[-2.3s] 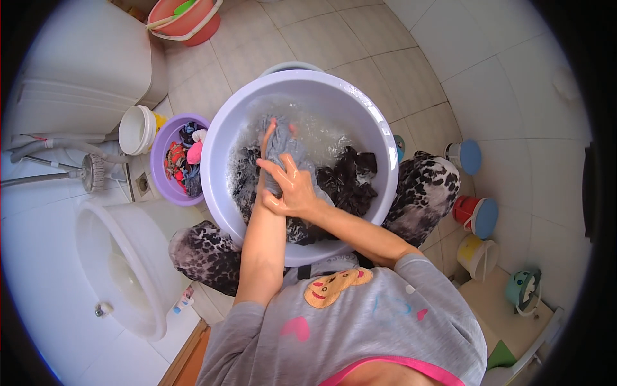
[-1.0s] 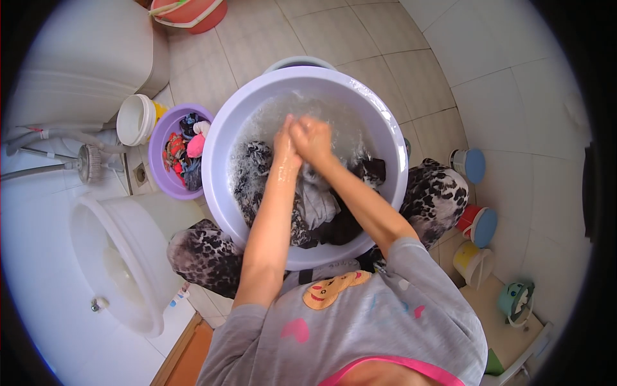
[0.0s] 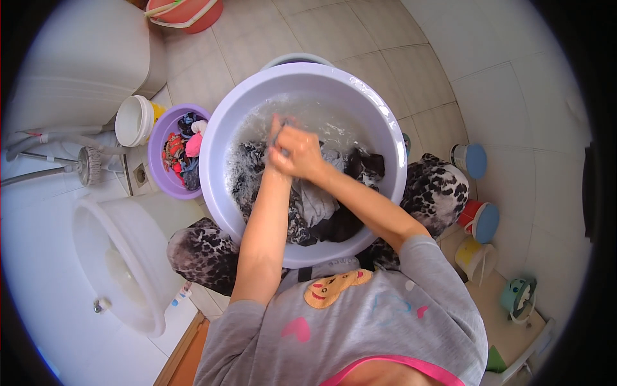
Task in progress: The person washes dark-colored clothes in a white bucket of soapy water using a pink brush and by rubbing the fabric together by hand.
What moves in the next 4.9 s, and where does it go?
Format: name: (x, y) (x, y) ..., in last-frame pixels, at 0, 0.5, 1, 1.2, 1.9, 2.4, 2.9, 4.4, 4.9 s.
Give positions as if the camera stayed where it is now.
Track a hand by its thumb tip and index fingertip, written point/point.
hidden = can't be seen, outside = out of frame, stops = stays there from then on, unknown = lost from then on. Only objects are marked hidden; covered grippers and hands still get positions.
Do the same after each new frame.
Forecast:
gray garment: (312, 191) (317, 175) (309, 171) (310, 186) (310, 162) (311, 191) (312, 188) (269, 96) (298, 148)
left hand: (275, 116)/(292, 117) (287, 121)/(295, 127) (287, 121)/(274, 117) (279, 110)/(293, 111) (283, 112)/(290, 115) (280, 110)/(290, 110) (279, 116)/(292, 120) (237, 37)/(220, 23) (278, 110)/(263, 106)
right hand: (281, 137)/(288, 135) (291, 120)/(292, 124) (304, 118)/(311, 114) (278, 139)/(290, 135) (309, 106)/(314, 111) (277, 139)/(284, 134) (286, 126)/(292, 130) (288, 156)/(287, 134) (322, 137)/(314, 118)

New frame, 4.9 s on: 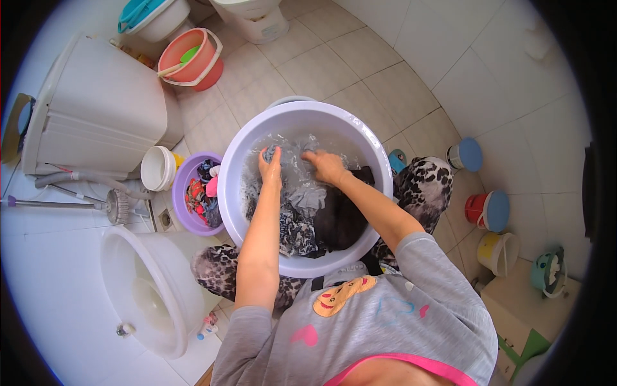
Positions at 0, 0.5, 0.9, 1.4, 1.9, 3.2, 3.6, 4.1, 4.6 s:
gray garment: (300, 179) (299, 178) (290, 168) (302, 172) (301, 178) (305, 179) (303, 176) (289, 181) (303, 180)
left hand: (277, 148)/(265, 147) (268, 174)/(282, 172) (259, 162)/(274, 154) (262, 158)/(258, 157) (296, 214)/(296, 197) (304, 227)/(305, 221) (296, 181)/(283, 176) (285, 161)/(295, 159) (288, 161)/(293, 163)
right hand: (319, 165)/(309, 150) (293, 163)/(289, 145) (283, 164)/(279, 131) (327, 155)/(329, 134) (322, 166)/(312, 144) (328, 185)/(323, 167) (323, 172)/(318, 155) (290, 205)/(284, 191) (302, 161)/(305, 154)

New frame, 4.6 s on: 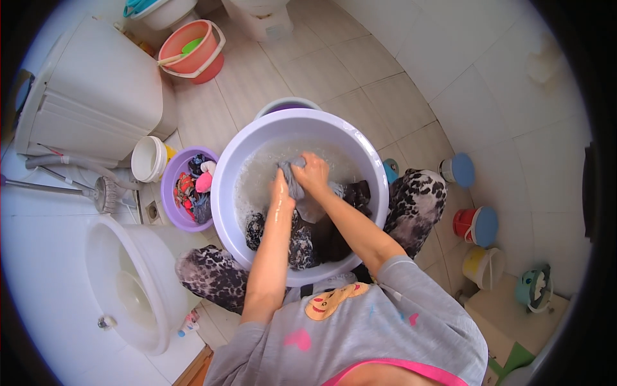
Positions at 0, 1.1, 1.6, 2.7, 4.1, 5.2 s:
gray garment: (297, 183) (289, 167) (287, 168) (287, 176) (283, 177) (288, 159)
left hand: (284, 163)/(288, 165) (279, 156)/(289, 156) (272, 168)/(264, 160) (277, 161)/(288, 160) (277, 152)/(289, 155) (286, 173)/(282, 152)
right hand: (297, 163)/(301, 157) (286, 171)/(292, 170) (296, 162)/(306, 152) (283, 165)/(287, 167) (281, 167)/(288, 168) (294, 173)/(280, 147)

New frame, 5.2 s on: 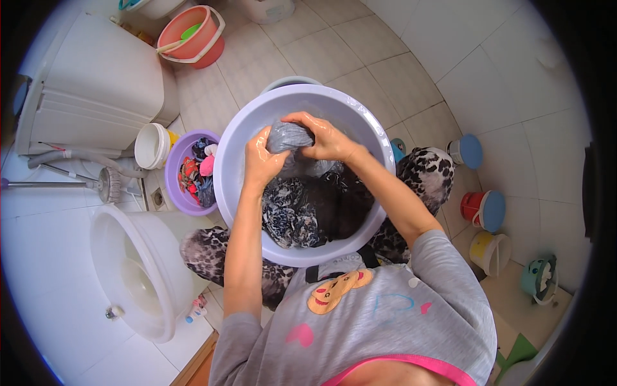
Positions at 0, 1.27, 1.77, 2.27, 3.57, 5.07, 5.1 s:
gray garment: (290, 138) (288, 156) (287, 163) (313, 168) (284, 165) (284, 159) (289, 152)
left hand: (289, 152)/(284, 131) (281, 141)/(279, 141) (278, 148)/(294, 145) (295, 146)/(308, 144) (290, 141)/(303, 138) (278, 139)/(294, 138) (283, 139)/(299, 139)
right hand: (297, 152)/(282, 126) (304, 150)/(305, 134) (277, 162)/(288, 155) (302, 149)/(308, 145) (280, 167)/(287, 155) (281, 160)/(290, 152) (287, 150)/(295, 145)

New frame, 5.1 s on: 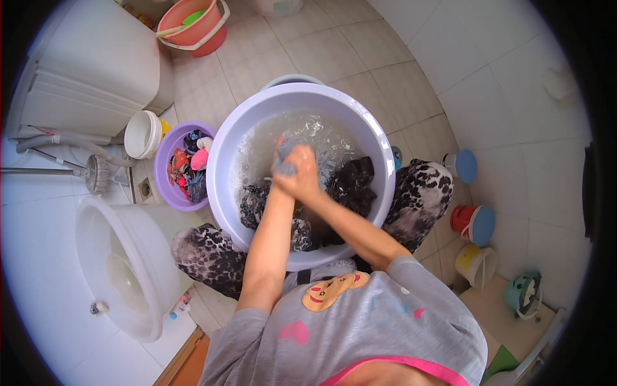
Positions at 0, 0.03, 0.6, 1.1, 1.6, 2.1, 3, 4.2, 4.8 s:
gray garment: (285, 160) (290, 152) (295, 163) (288, 156) (310, 163) (292, 162) (299, 161) (297, 156) (287, 157)
left hand: (280, 138)/(297, 139) (284, 139)/(301, 140) (283, 144)/(267, 135) (282, 138)/(291, 132) (294, 142)/(304, 143) (277, 153)/(268, 140) (284, 158)/(270, 141) (282, 139)/(273, 134) (282, 132)/(291, 128)
right hand: (283, 161)/(293, 153) (289, 152)/(298, 146) (312, 142)/(309, 126) (285, 181)/(283, 161) (299, 143)/(305, 138) (307, 155)/(302, 132) (318, 153)/(310, 135) (311, 131)/(315, 123) (282, 176)/(276, 157)

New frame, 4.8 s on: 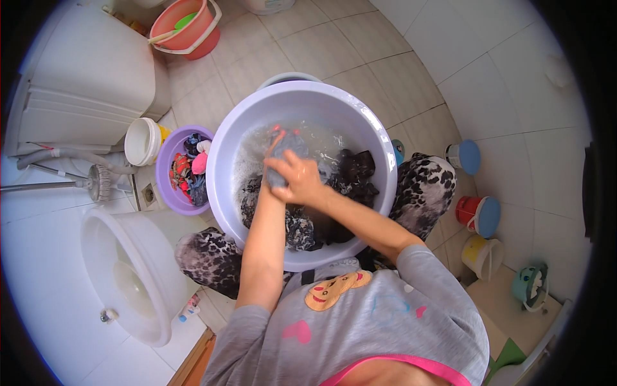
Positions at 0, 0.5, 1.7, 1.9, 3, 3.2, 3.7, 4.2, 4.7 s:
gray garment: (285, 156) (298, 161) (297, 154) (309, 162) (289, 158) (297, 157) (296, 172) (286, 162) (293, 151)
left hand: (279, 132)/(288, 127) (278, 136)/(292, 138) (301, 182)/(298, 175) (300, 185)/(297, 179) (277, 140)/(291, 141) (283, 139)/(293, 140) (271, 152)/(265, 135) (275, 133)/(292, 130) (278, 133)/(288, 136)
right hand: (281, 177)/(274, 158) (296, 127)/(300, 117) (297, 152)/(278, 125) (308, 143)/(307, 119) (284, 161)/(289, 159) (298, 146)/(300, 147) (317, 156)/(311, 142) (285, 187)/(280, 168) (291, 149)/(294, 145)

